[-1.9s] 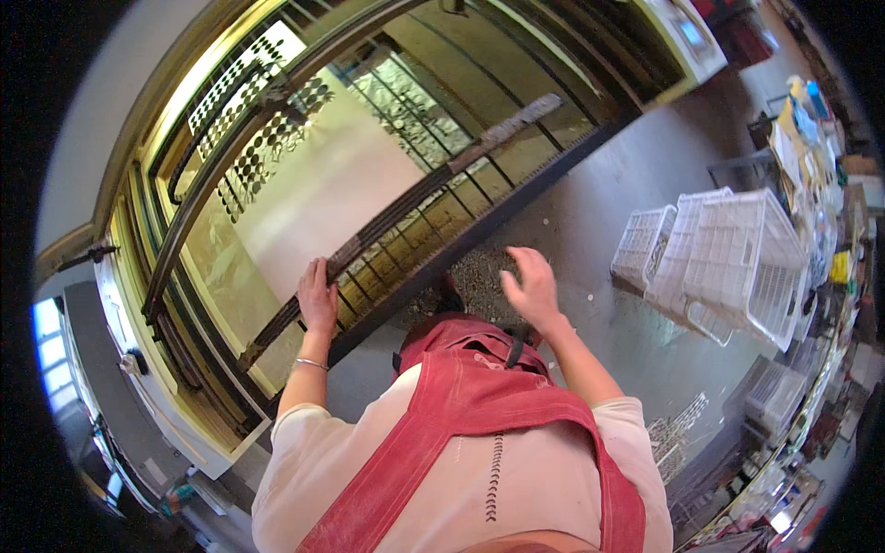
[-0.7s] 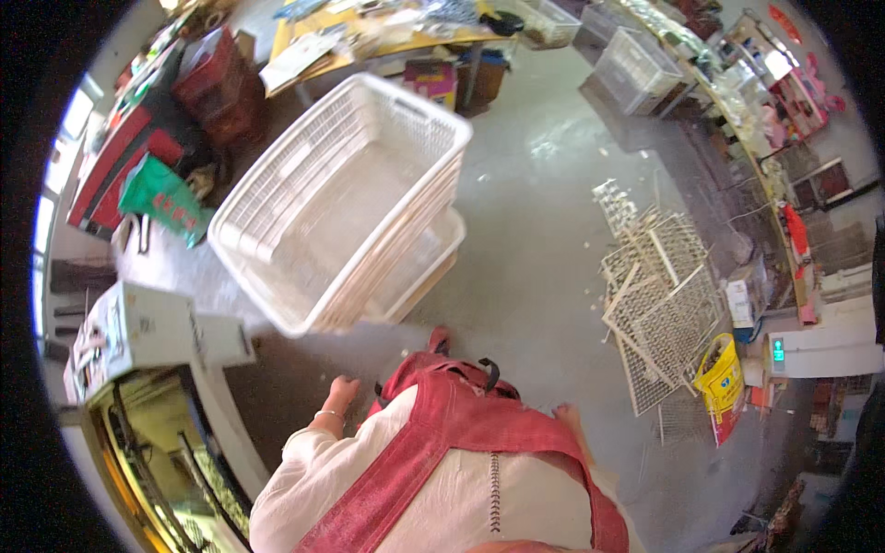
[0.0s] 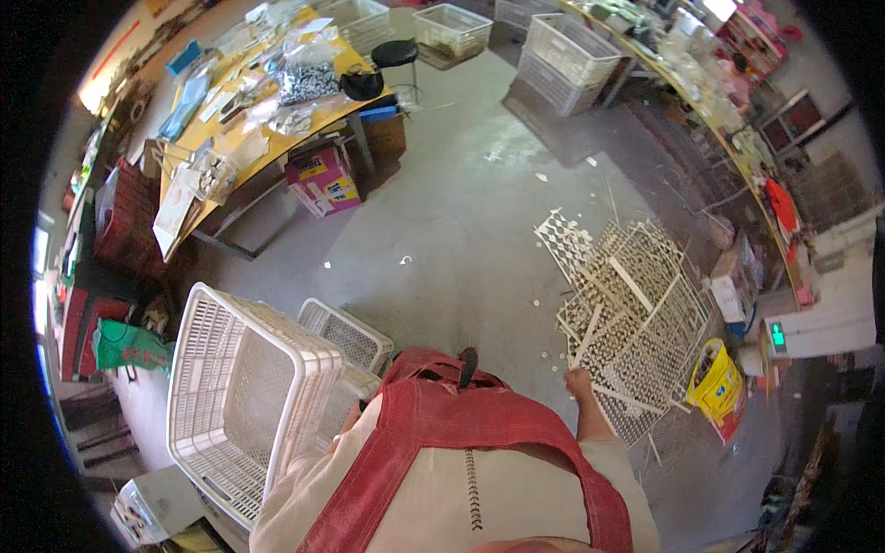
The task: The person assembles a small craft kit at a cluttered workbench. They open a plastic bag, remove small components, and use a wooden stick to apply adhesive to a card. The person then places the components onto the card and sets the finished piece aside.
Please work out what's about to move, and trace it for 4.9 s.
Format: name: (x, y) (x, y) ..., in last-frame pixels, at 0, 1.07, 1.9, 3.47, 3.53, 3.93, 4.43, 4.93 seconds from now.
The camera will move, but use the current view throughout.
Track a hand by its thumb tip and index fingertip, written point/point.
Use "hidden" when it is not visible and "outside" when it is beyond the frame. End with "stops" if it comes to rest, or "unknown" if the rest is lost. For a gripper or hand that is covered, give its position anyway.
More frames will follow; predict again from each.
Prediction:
small clear zip bag: hidden hidden hidden hidden hidden hidden (330, 60) (331, 40)
left hand: (376, 401)/(372, 404) (401, 175)/(397, 183) (402, 95)/(403, 103) (352, 56)/(351, 59) (347, 52)/(344, 56) (335, 62)/(329, 65) (331, 60)/(331, 60) (334, 41)/(334, 39)
right hand: (559, 375)/(561, 379) (551, 161)/(552, 164) (521, 80)/(523, 79) (386, 21)/(385, 23) (379, 23)/(379, 25) (365, 33)/(364, 38) (363, 47)/(360, 50) (355, 44)/(351, 46)

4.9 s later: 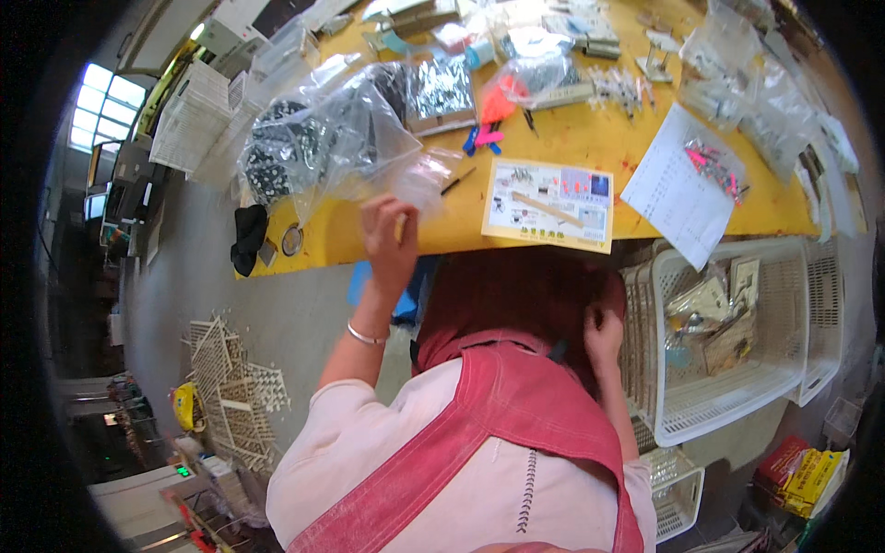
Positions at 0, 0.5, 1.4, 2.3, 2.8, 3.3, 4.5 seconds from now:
small clear zip bag: (391, 198) (526, 298) (572, 299) (567, 325) (561, 318) (560, 303) (477, 259)
left hand: (413, 211)/(408, 209) (517, 300)/(515, 273) (537, 309)/(533, 305) (557, 329)/(543, 326) (554, 318)/(541, 319) (547, 286)/(552, 288) (505, 255)/(484, 246)
right hand: (583, 307)/(592, 298) (552, 300)/(540, 303) (554, 318)/(563, 327) (571, 332)/(580, 334) (563, 344)/(561, 331) (572, 332)/(572, 324) (554, 255)/(557, 231)

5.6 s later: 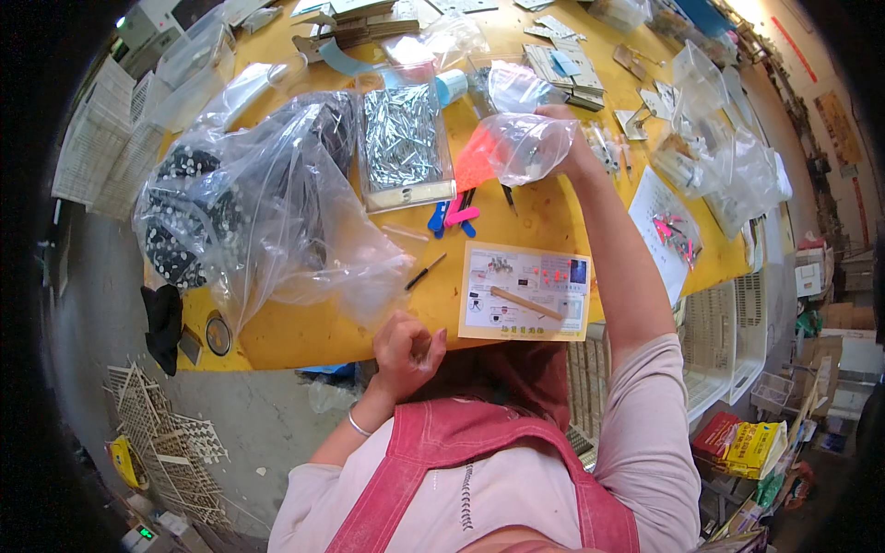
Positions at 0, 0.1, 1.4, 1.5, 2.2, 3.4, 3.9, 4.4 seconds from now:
small clear zip bag: (420, 347) (418, 349) (423, 343) (423, 343) (423, 341) (384, 331) stops
clear bag of orange pieces: (514, 149) (514, 149) (514, 149) (514, 149) (514, 149) (458, 140) (442, 128) (445, 133)
left hand: (441, 329)/(421, 336) (439, 329)/(420, 337) (439, 320)/(423, 330) (440, 320)/(424, 330) (440, 321)/(423, 329) (407, 310)/(396, 316) stops
right hand: (527, 118)/(518, 123) (526, 116)/(513, 121) (496, 259)/(490, 253) (496, 260)/(489, 254) (554, 221)/(542, 207) (465, 162)/(454, 147) (443, 160)/(443, 142) (446, 162)/(444, 150)

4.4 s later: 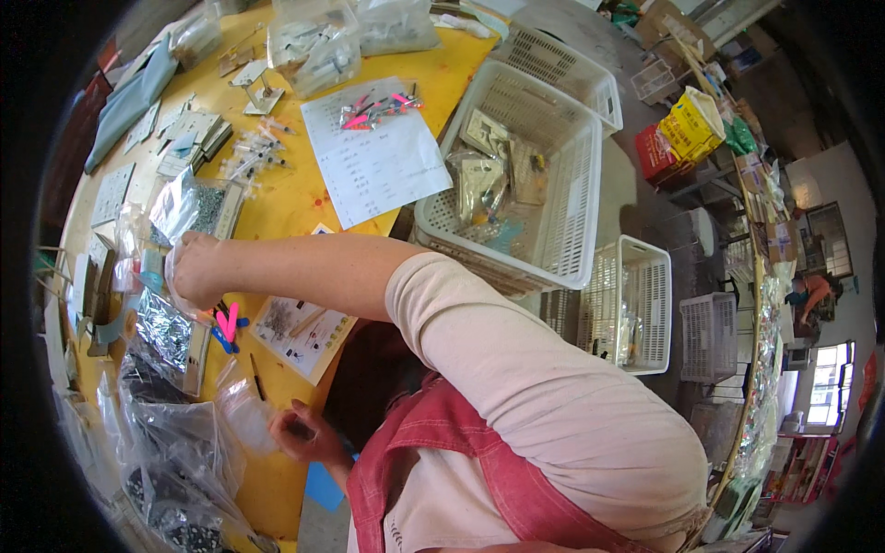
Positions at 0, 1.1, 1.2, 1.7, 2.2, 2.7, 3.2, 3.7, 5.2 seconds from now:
small clear zip bag: (299, 430) (321, 414) (318, 415) (318, 410) stops
clear bag of orange pieces: (182, 281) (206, 265) (205, 262) (211, 259) (207, 250) (194, 266) (200, 270) stops
left hand: (292, 402)/(293, 414) (312, 391)/(307, 406) (310, 389)/(305, 405) stops
right hand: (201, 296)/(195, 289) (208, 276)/(211, 274) (210, 274)/(214, 269) (214, 269)/(217, 266) (210, 264)/(205, 258) (198, 266)/(195, 269) (193, 272)/(193, 271) (212, 263)/(205, 262) (254, 253)/(245, 251)

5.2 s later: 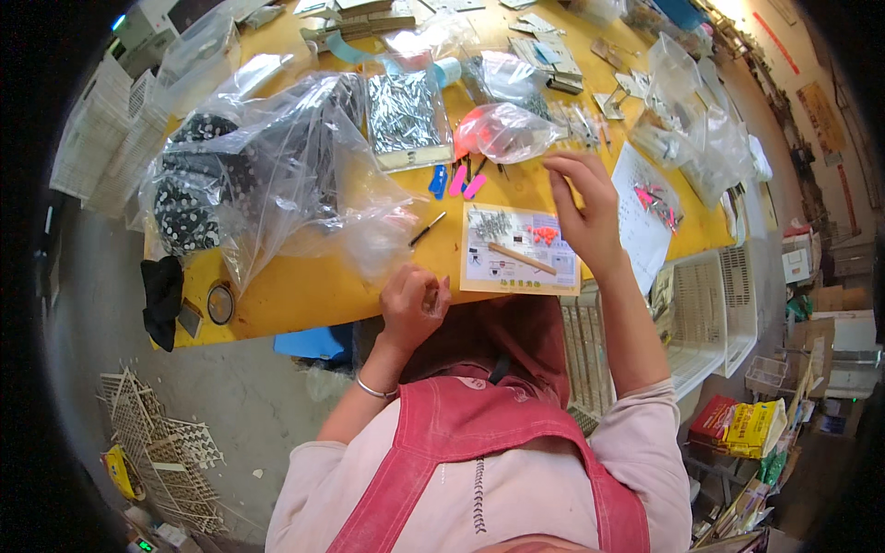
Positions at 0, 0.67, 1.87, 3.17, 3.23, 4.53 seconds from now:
clear bag of orange pieces: (503, 134) (479, 129) (477, 129) (484, 132) stops
right hand: (556, 182)/(553, 173) (477, 135)/(486, 142) (478, 127)/(480, 128) (560, 221)/(553, 214) (570, 214)/(562, 207) (555, 251)/(561, 221)

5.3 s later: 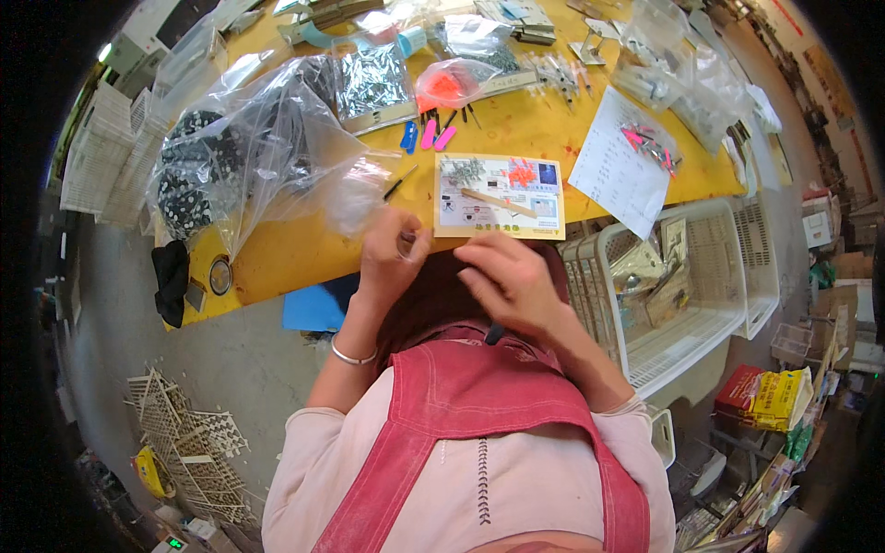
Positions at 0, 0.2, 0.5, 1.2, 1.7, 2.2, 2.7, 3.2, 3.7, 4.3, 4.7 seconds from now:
small clear zip bag: (407, 243) hidden hidden hidden hidden hidden hidden (486, 284) (478, 284) (488, 279) (499, 271)
flat wooden stick: (499, 203) (499, 203) (499, 203) (499, 203) (499, 203) (499, 203) (499, 203) (495, 198) (490, 194) (566, 203) (552, 197)
left hand: (428, 232)/(415, 232) (459, 284)/(456, 264) (470, 305)/(477, 287) (532, 316)/(538, 304) (544, 324)/(552, 312) (526, 325)/(532, 310) (497, 313)/(500, 299) (506, 295)/(495, 286) (501, 297)/(490, 287) (510, 292)/(497, 281) (519, 285)/(507, 274)
right hand: (469, 274)/(466, 252) (443, 313)/(448, 299) (449, 335)/(462, 316) (513, 338)/(524, 323) (530, 348)/(538, 331) (510, 340)/(517, 325) (482, 336)/(492, 317) (526, 229)/(526, 214) (521, 211)/(521, 209) (582, 227)/(584, 220) (573, 216)/(575, 212)

